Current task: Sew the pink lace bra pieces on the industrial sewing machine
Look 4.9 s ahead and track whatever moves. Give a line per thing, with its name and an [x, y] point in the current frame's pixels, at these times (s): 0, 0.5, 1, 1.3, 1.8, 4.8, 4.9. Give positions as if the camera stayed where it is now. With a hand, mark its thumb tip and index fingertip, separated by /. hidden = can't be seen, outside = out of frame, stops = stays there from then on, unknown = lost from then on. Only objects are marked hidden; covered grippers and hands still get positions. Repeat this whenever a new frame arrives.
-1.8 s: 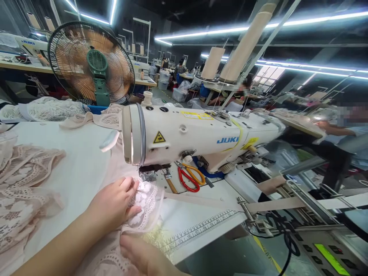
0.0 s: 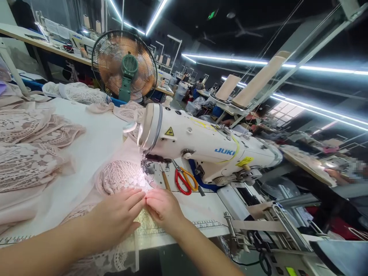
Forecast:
pink lace bra: [112, 203] [112, 199] [109, 196] [107, 192] [106, 184] [118, 183] [119, 183]
left hand: [135, 217]/[143, 204] [134, 202]/[141, 198] [132, 181]/[140, 184] [130, 174]/[139, 176] [128, 165]/[139, 168] [136, 186]/[137, 178] [136, 185]/[138, 177]
right hand: [145, 204]/[142, 207] [146, 197]/[142, 193] [143, 189]/[141, 181] [141, 193]/[142, 175] [141, 193]/[143, 175] [143, 196]/[138, 188] [143, 195]/[138, 188]

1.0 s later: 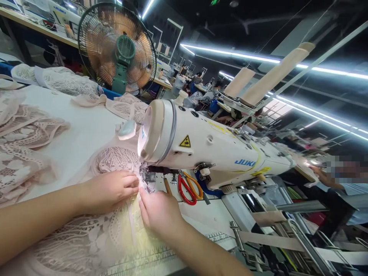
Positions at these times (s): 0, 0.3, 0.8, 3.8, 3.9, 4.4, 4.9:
pink lace bra: [101, 215] [99, 208] [97, 197] [113, 196] stops
left hand: [130, 194]/[140, 197] [127, 184]/[138, 186] [124, 172]/[137, 175] [135, 198]/[135, 188] [134, 197]/[136, 187] [132, 189]/[135, 180] [128, 194]/[130, 196]
right hand: [143, 202]/[140, 191] [141, 206]/[141, 183] [140, 206]/[142, 182] [144, 214]/[137, 201] [144, 213]/[137, 201] [142, 206]/[136, 194] [142, 208]/[138, 205]

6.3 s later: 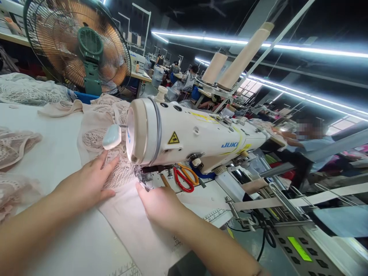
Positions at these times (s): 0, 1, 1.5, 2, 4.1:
pink lace bra: [118, 175] [115, 170] [113, 161] [111, 159] [104, 149]
left hand: [108, 184]/[116, 160] [131, 235]/[136, 204] [121, 216]/[128, 202] [135, 239]/[130, 237] [123, 188]/[129, 185]
right hand: [152, 210]/[138, 184] [176, 242]/[159, 237] [167, 234]/[152, 233] [160, 230]/[151, 230] [142, 205]/[139, 186]

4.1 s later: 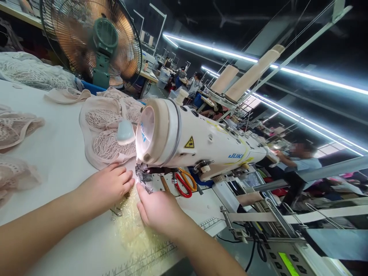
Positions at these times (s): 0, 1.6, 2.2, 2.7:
pink lace bra: [108, 142] [103, 152] [105, 157] [87, 161]
left hand: [123, 184]/[129, 182] [76, 154]/[58, 168] [68, 149]/[56, 166] [26, 220]/[65, 201]
right hand: [140, 204]/[139, 184] [143, 212]/[138, 213] [144, 211]/[142, 215] [144, 212]/[145, 217]

